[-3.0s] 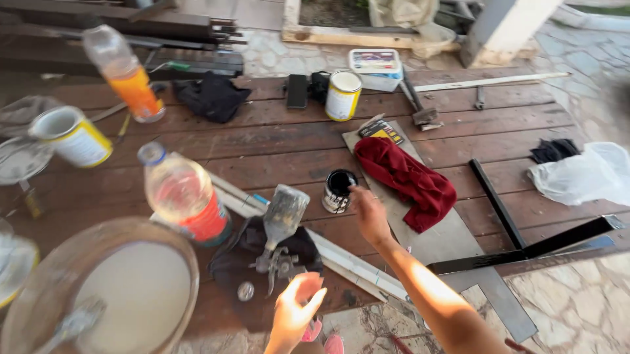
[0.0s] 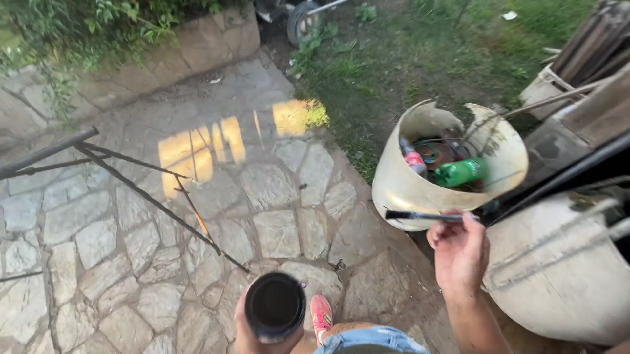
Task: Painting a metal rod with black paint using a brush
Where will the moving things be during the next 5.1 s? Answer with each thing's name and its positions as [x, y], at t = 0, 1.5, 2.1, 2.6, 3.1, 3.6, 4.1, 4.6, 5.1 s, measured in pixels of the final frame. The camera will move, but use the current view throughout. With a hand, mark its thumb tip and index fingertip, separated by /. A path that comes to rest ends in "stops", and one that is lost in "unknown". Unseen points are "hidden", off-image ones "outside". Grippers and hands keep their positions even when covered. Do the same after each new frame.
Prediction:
small can of black paint: [276, 306] outside outside outside outside outside outside outside outside
small gray-handled paintbrush: [429, 216] outside outside outside outside outside outside outside outside
left hand: [299, 300]/[250, 266] outside outside outside outside outside outside outside outside
right hand: [465, 215]/[443, 212] outside outside outside outside outside outside outside outside

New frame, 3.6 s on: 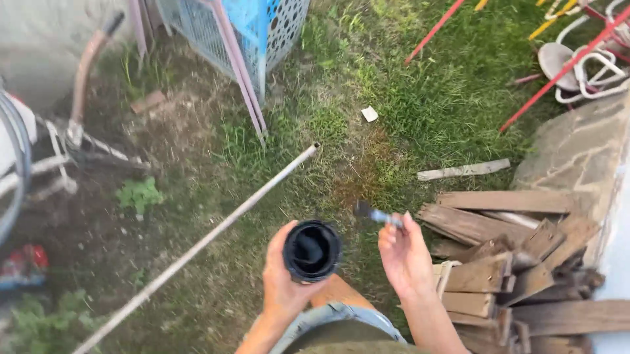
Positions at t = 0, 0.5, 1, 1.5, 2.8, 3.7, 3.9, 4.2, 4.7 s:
small can of black paint: [312, 251] [283, 206] [273, 186] [267, 187] [261, 175] [250, 180] [243, 180] [237, 183] [232, 185]
small gray-handled paintbrush: [380, 216] [332, 154] [318, 149] [311, 152] [309, 159] [313, 130] [309, 133] [301, 137] [302, 139]
left hand: [329, 270]/[290, 225] [296, 199]/[272, 184] [271, 192]/[261, 180] [271, 200]/[254, 175] [260, 186]/[249, 165] [250, 190]/[237, 168] [243, 191]/[229, 170] [239, 194]/[222, 173] [234, 196]/[216, 175]
right hand: [406, 213]/[395, 217] [341, 151]/[338, 152] [317, 154]/[320, 152] [309, 157]/[312, 156] [314, 159]/[311, 164] [310, 121]/[317, 127] [303, 125]/[313, 130] [295, 128]/[304, 135] [297, 126]/[303, 134]

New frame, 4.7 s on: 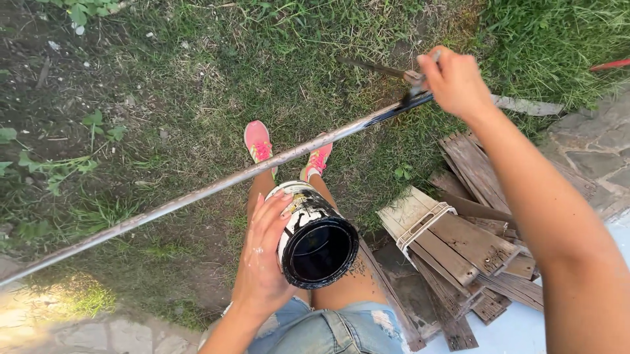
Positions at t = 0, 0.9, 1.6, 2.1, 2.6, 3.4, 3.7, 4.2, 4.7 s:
small can of black paint: [314, 239] [309, 222] [325, 224] [326, 229] [329, 229] [331, 229] [329, 226] [322, 230] [324, 219]
small gray-handled paintbrush: [418, 84] [435, 127] [437, 113] [423, 121] [432, 111] [430, 120] [362, 145] [395, 131] [418, 242]
left hand: [309, 249]/[289, 215] [319, 238]/[281, 197] [331, 239]/[302, 200] [330, 244]/[300, 206] [333, 243]/[303, 205] [337, 244]/[306, 205] [337, 243]/[304, 203] [331, 246]/[297, 207] [328, 230]/[304, 196]
right hand: [425, 54]/[424, 72] [430, 133]/[433, 128] [434, 120]/[438, 115] [420, 124]/[423, 120] [425, 115]/[429, 110] [423, 125]/[423, 124] [361, 159]/[356, 158] [391, 140]/[387, 145] [435, 257]/[436, 255]

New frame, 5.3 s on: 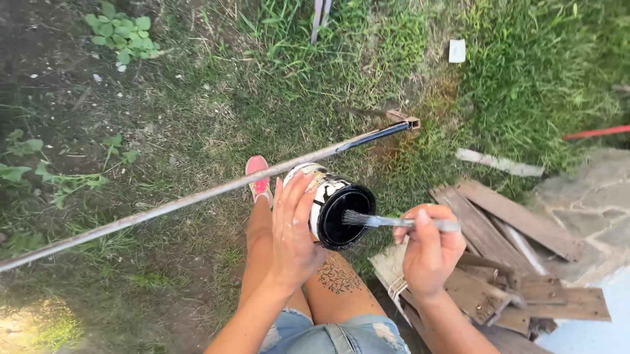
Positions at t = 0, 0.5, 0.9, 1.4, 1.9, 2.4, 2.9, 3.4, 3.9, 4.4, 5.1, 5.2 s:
small can of black paint: [335, 208] [337, 222] [333, 223] [335, 211] [330, 208] [330, 209] [292, 227] [294, 231] [297, 231] [295, 233] [289, 235] [289, 238]
small gray-handled paintbrush: [399, 222] [397, 227] [391, 241] [391, 243] [381, 241] [401, 228] [355, 152] [340, 163] [395, 145] [359, 157] [302, 184] [305, 180]
left hand: [328, 216]/[314, 192] [336, 229]/[311, 207] [348, 234]/[303, 204] [351, 222]/[303, 194] [347, 219]/[298, 193] [347, 219]/[297, 194] [318, 225]/[263, 208] [313, 237]/[263, 219] [317, 237]/[267, 218] [314, 238]/[266, 221] [308, 241]/[257, 225] [310, 244]/[257, 227]
right hand: [422, 218]/[416, 219] [415, 220]/[408, 221] [408, 255]/[397, 241] [405, 258]/[394, 242] [394, 253]/[388, 242] [416, 237]/[408, 229] [363, 151]/[358, 150] [348, 162]/[344, 160] [394, 152]/[391, 151] [363, 167]/[358, 160] [310, 192]/[306, 183] [317, 187]/[309, 181]

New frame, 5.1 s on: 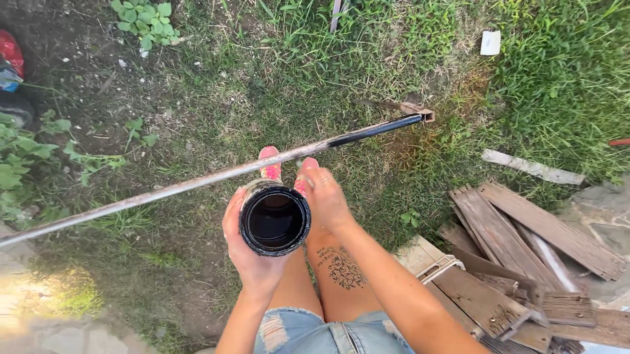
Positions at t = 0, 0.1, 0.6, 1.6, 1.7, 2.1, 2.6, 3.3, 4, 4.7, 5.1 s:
small can of black paint: [274, 218] [273, 222] [270, 225] [264, 242] [266, 239] [277, 236] [258, 233] [243, 229] [248, 226] [275, 224] [304, 228]
small gray-handled paintbrush: [302, 170] [306, 167] [316, 156] [301, 159] [347, 140] [424, 101] [400, 99] [405, 101] [349, 113] [428, 145] [422, 136]
left hand: [295, 227]/[239, 204] [297, 230]/[239, 207] [294, 232]/[234, 212] [292, 246]/[230, 229] [294, 246]/[231, 228] [297, 242]/[244, 222] [279, 239]/[224, 219] [265, 233]/[206, 218] [269, 226]/[211, 212] [301, 234]/[243, 208] [321, 238]/[277, 207]
right hand: [310, 179]/[306, 169] [318, 175]/[309, 167] [312, 167]/[311, 171] [304, 167]/[305, 157] [352, 146]/[349, 144] [421, 80]/[432, 95] [391, 81]/[406, 95] [399, 76]/[410, 92] [351, 91]/[353, 105] [426, 155]/[430, 151] [417, 143]/[420, 137]

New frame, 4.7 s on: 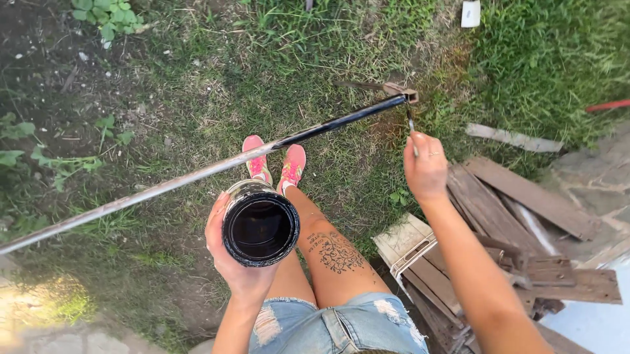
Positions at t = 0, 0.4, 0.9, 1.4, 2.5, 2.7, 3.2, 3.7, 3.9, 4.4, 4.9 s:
small can of black paint: [260, 225] [291, 226] [253, 235] [179, 258] [180, 278] [197, 281] [203, 280] [162, 279] [132, 283] [98, 273] [98, 264]
small gray-handled paintbrush: [411, 128] [405, 119] [343, 132] [244, 174] [254, 288] [266, 290] [261, 306] [296, 194] [284, 167] [300, 156] [270, 167]
left hand: [288, 232]/[224, 212] [309, 234]/[260, 207] [272, 245]/[220, 217] [201, 265]/[144, 239] [189, 279]/[138, 267] [224, 287]/[149, 266] [235, 286]/[150, 273] [197, 284]/[116, 269] [169, 283]/[87, 268] [125, 282]/[60, 254] [125, 275]/[60, 241]
right hand: [411, 139]/[414, 134] [400, 126]/[404, 119] [340, 144]/[343, 136] [245, 183]/[245, 182] [279, 287]/[271, 287] [297, 287]/[281, 284] [288, 320]/[274, 312] [319, 197]/[309, 195] [300, 165]/[294, 164] [304, 161]/[300, 158] [279, 172]/[272, 168]

